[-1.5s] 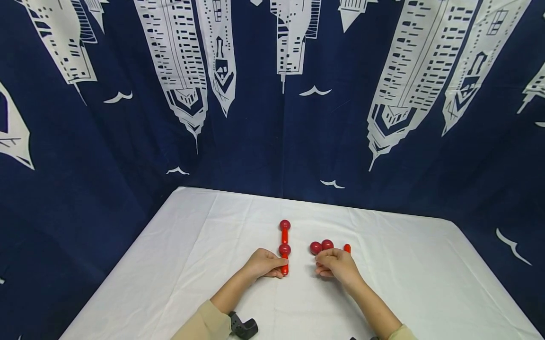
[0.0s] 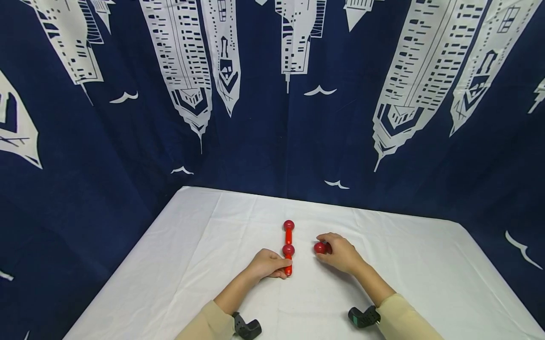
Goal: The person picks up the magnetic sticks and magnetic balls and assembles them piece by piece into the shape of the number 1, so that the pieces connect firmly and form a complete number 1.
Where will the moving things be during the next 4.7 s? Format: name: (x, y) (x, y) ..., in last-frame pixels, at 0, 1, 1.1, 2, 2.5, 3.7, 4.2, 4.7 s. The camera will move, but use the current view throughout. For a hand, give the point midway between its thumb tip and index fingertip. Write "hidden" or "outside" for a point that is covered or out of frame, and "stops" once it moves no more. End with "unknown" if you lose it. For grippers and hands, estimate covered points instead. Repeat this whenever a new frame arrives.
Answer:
red magnetic ball: (319, 248) (320, 243) (320, 242) (317, 244) (312, 253) (299, 272) (291, 282) (288, 284)
right hand: (323, 246) (323, 244) (323, 242) (320, 243) (316, 253) (302, 273) (294, 283) (291, 286)

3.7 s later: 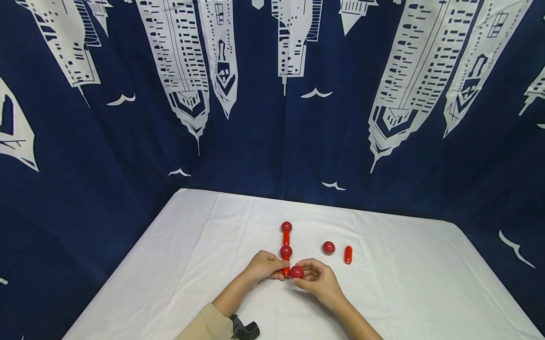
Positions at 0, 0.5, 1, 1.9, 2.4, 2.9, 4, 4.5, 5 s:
red magnetic ball: (296, 273) (289, 283) (286, 285) (286, 282) (287, 281) stops
left hand: (294, 268) (293, 268) (293, 268) (292, 267) (293, 269) (293, 273) (295, 281) stops
right hand: (300, 273) (292, 284) (288, 287) (289, 284) (290, 283) (290, 283) (290, 281) (297, 279) (314, 272)

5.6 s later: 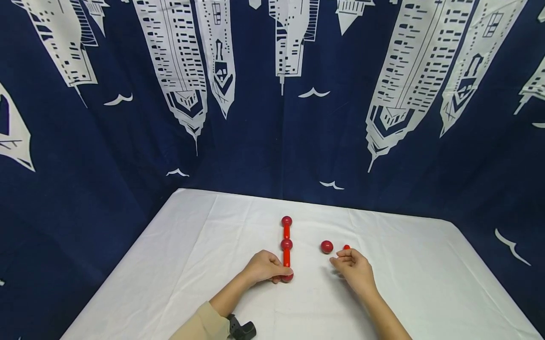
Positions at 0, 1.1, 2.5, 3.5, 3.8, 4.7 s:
red magnetic stick: (347, 248) (345, 253) (343, 255) (328, 262) (323, 262) (306, 274)
right hand: (340, 257) (355, 250) (350, 253) (332, 257) (328, 258) (311, 271)

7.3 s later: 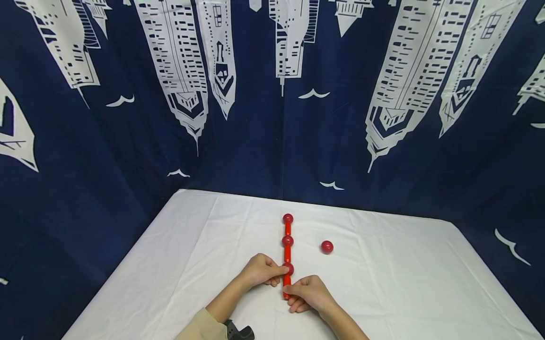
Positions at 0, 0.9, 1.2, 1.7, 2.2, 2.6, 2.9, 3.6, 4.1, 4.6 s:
red magnetic ball-and-stick chain: (288, 241) (288, 240) (287, 240) (289, 236) (289, 231) stops
red magnetic ball: (288, 269) (288, 270) (287, 269) (288, 264) (288, 257) stops
red magnetic stick: (287, 287) (287, 287) (287, 287) (288, 281) (288, 275) (287, 271) stops
left hand: (291, 275) (295, 286) (294, 286) (294, 280) (294, 273) stops
right hand: (290, 293) (290, 293) (291, 292) (292, 291) (292, 291) (293, 290) (294, 286) (311, 263) (321, 245) (333, 233)

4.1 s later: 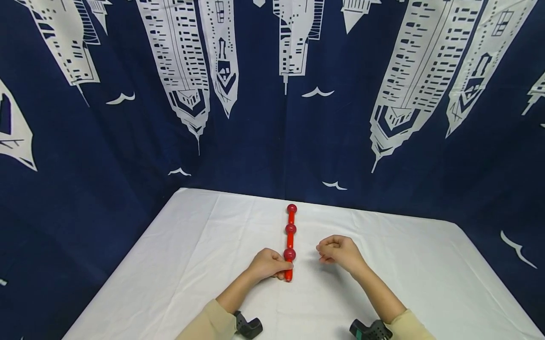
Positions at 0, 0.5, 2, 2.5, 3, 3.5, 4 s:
red magnetic ball: (330, 248) (330, 248) (329, 247) (324, 251) (318, 257) (310, 265) (300, 274)
right hand: (324, 246) (336, 233) (332, 245) (326, 249) (320, 256) (311, 264) (302, 274)

